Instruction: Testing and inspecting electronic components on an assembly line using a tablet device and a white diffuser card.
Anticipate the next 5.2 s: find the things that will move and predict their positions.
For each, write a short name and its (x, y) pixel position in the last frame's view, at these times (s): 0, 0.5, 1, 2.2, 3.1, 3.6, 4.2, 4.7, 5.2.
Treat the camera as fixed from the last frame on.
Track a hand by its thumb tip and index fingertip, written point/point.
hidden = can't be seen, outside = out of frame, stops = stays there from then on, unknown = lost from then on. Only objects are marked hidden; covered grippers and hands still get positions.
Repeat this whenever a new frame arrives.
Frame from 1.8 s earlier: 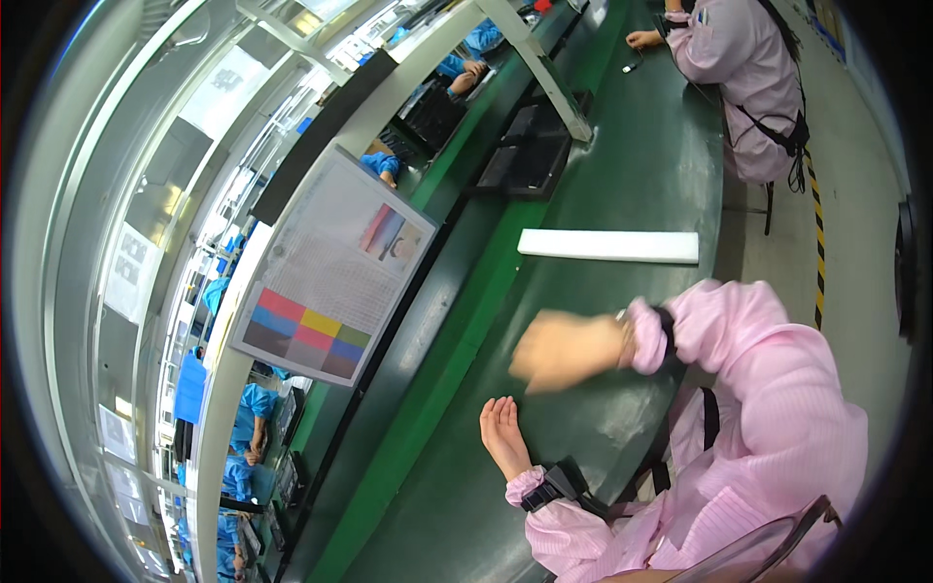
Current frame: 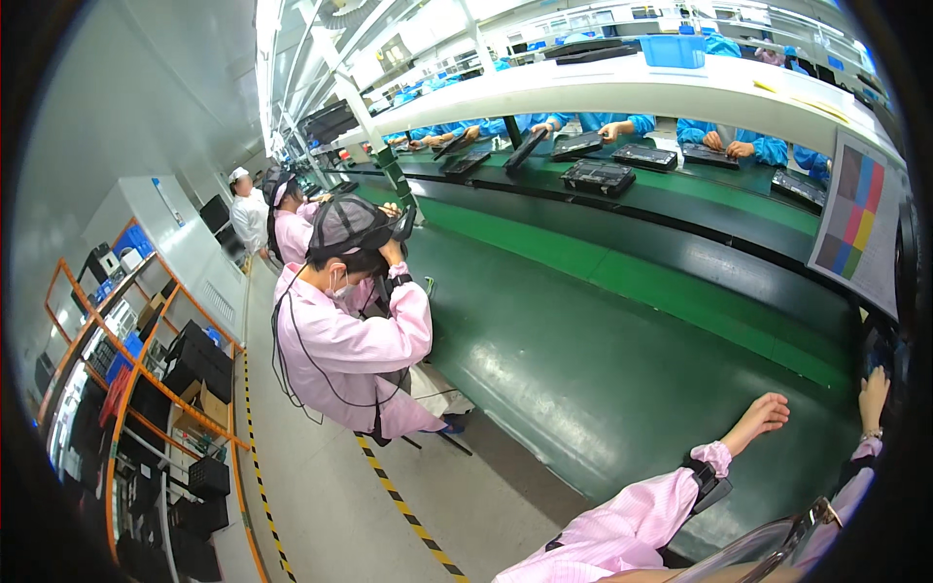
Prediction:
white foam diffuser strip: (846, 491) (846, 491) hidden (824, 509) hidden hidden hidden (785, 455) (785, 460)
black two-slot tray: (879, 354) (797, 372) (810, 385) (768, 462) (775, 464) (773, 459) (785, 454) stops
black tablet: hidden (762, 366) (775, 380) (723, 449) (730, 450) (729, 446) (745, 438) stops
black tablet: hidden (831, 373) (845, 386) (807, 473) (812, 470) (812, 467) (823, 461) stops
left hand: (777, 405)/(784, 406) (730, 377)/(723, 360) (722, 394)/(711, 362) (646, 461)/(661, 417) (674, 448)/(691, 406) (642, 520)/(653, 450) (665, 519)/(683, 446) (647, 515)/(662, 482) (662, 529)/(681, 496)
right hand: (869, 390)/(879, 374) (749, 442)/(755, 429) unknown

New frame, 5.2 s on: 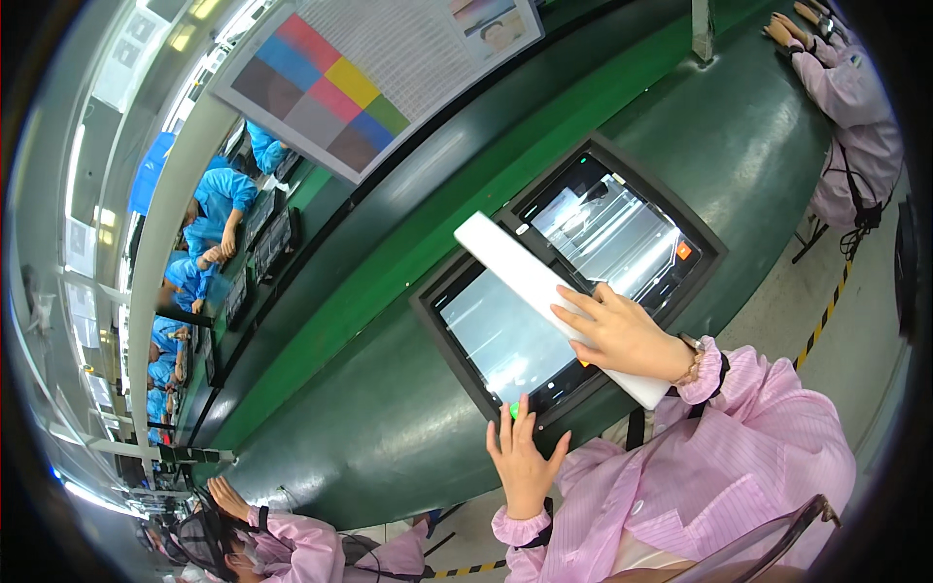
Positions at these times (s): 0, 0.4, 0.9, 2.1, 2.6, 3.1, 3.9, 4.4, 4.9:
white foam diffuser strip: (561, 306) (650, 213) (656, 214) hidden (655, 215) (655, 215) (678, 162) stops
left hand: (565, 439)/(533, 420) (636, 393)/(619, 363) (641, 369)/(631, 341) (472, 359)/(447, 340) (545, 368)/(520, 336) (640, 365)/(623, 334) (515, 409)/(487, 388) (554, 434)/(488, 409) (553, 427)/(486, 409)
right hand: (583, 347)/(564, 311) (667, 255)/(652, 217) (674, 255)/(657, 221) unknown

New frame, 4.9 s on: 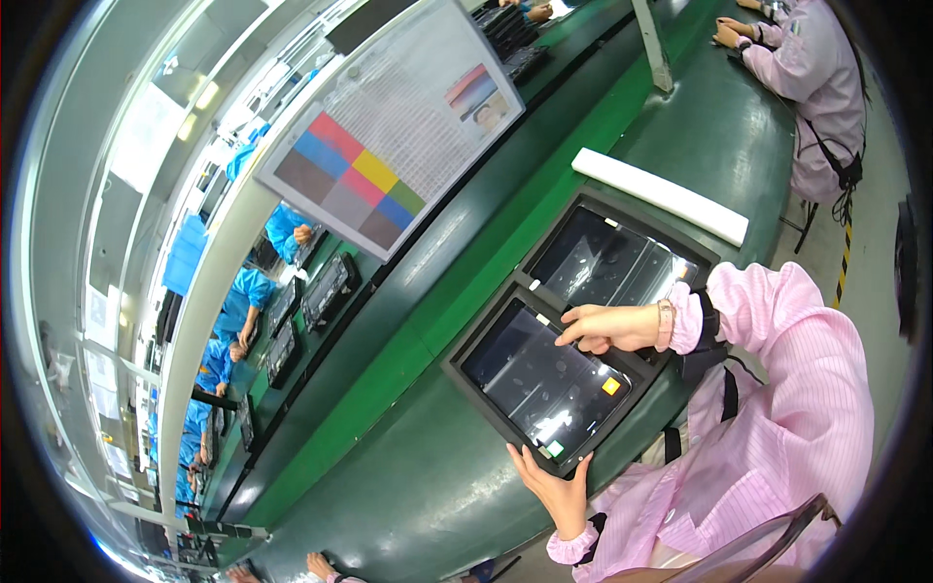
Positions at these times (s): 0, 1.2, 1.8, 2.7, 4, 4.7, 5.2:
black two-slot tray: (580, 326) (645, 377) stops
black tablet: (544, 379) (577, 377) (491, 286) (436, 219) (506, 272) (502, 289) (499, 295)
black tablet: (615, 270) (678, 321) stops
left hand: (594, 458)/(527, 451) (544, 456)/(540, 429) (469, 413)/(452, 374) (481, 325)/(448, 310) (565, 401)/(481, 387) (552, 415)/(481, 403) (549, 421)/(480, 409)
right hand: (561, 345)/(564, 336) (562, 285)/(533, 240) (549, 183)/(520, 211) (465, 135)/(443, 156) (589, 179)/(568, 207) (578, 196)/(553, 226) (574, 198)/(548, 228)

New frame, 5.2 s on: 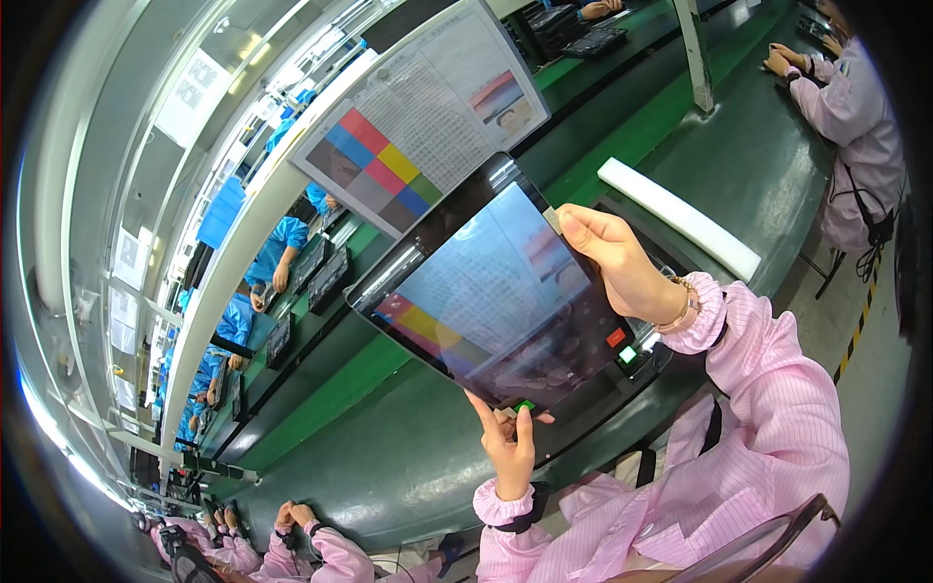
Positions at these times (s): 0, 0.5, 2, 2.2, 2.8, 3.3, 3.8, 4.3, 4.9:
black tablet: (493, 291) (492, 294) (542, 360) (540, 367) (554, 388) stops
black tablet: (639, 353) (639, 353) (639, 353) (620, 289) (618, 285) (595, 282) (552, 355) (562, 354) (475, 245)
left hand: (524, 414)/(464, 391) (525, 414)/(467, 391) (490, 408)/(503, 395) (487, 402)/(505, 395) (458, 412)/(462, 386) (544, 381)/(553, 359) (503, 419)/(504, 393) (510, 419)/(513, 395) (429, 349)/(436, 319)
right hand: (565, 218)/(538, 241) (566, 219)/(538, 243) (609, 214)/(601, 219) (651, 265)/(654, 255) (628, 244)/(634, 255) (634, 250)/(628, 256) (572, 278)/(549, 236) (581, 263)/(565, 260) (520, 193)/(500, 208)

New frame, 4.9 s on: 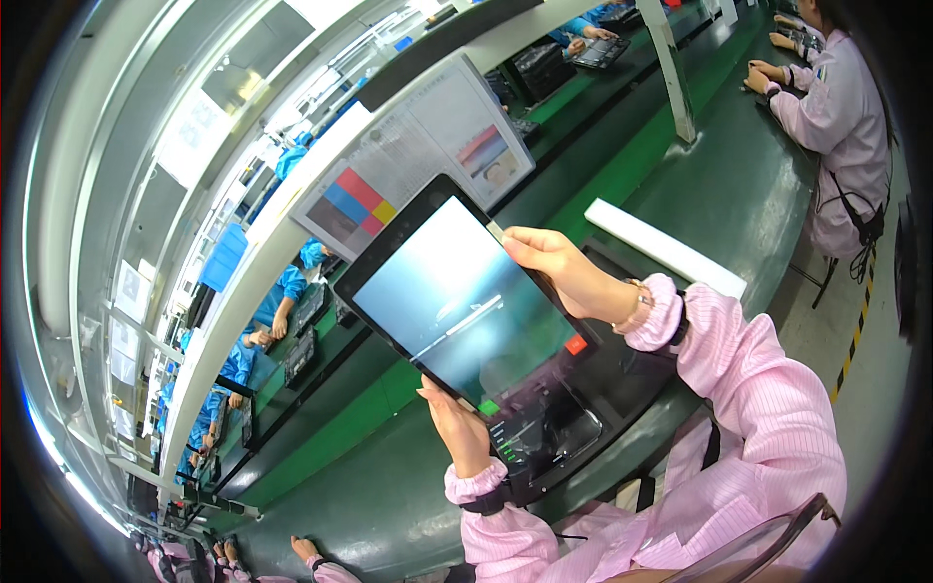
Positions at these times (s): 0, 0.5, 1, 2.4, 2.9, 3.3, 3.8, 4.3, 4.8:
black tablet: (464, 299) (439, 252) (440, 252) (502, 342) stops
left hand: (427, 392)/(433, 364) (460, 355)/(466, 351) (456, 353)/(462, 343) (551, 450)/(469, 432) (548, 462)/(470, 438) (545, 463)/(469, 440) stops
right hand: (506, 246)/(488, 261) (473, 196)/(459, 211) (471, 196)/(458, 211) (581, 291)/(566, 300) (583, 296)/(562, 298) (577, 299)/(555, 302) (574, 304)/(554, 305) stops

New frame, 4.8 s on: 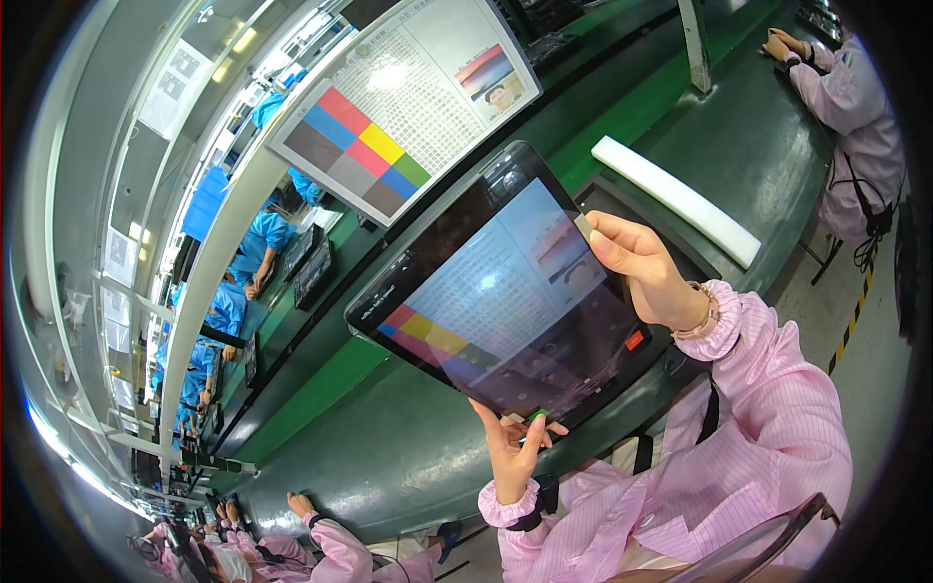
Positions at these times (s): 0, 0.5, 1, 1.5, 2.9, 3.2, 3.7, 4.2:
white foam diffuser strip: (681, 198) (681, 198) (681, 198) (681, 198) (681, 198) (681, 198) (675, 176) (632, 217)
black two-slot tray: (646, 357) (646, 357) (646, 357) (646, 357) (374, 428) (360, 432) stops
black tablet: (530, 360) (530, 360) (530, 360) (530, 360) (336, 438) (324, 437) stops
black tablet: (504, 291) (504, 292) (503, 299) (597, 313) (397, 410) (377, 421) stops
left hand: (539, 424)/(460, 396) (537, 426)/(459, 398) (511, 424)/(457, 398) (539, 375)/(549, 350) outside outside (416, 536)/(451, 521) (512, 299)/(530, 301)
right hand: (591, 246)/(566, 247) (592, 248)/(567, 245) (592, 250)/(567, 254) (665, 135)/(623, 139) (448, 423)/(448, 419) (447, 433)/(439, 440) (669, 167)/(666, 152) (655, 215)/(650, 194)

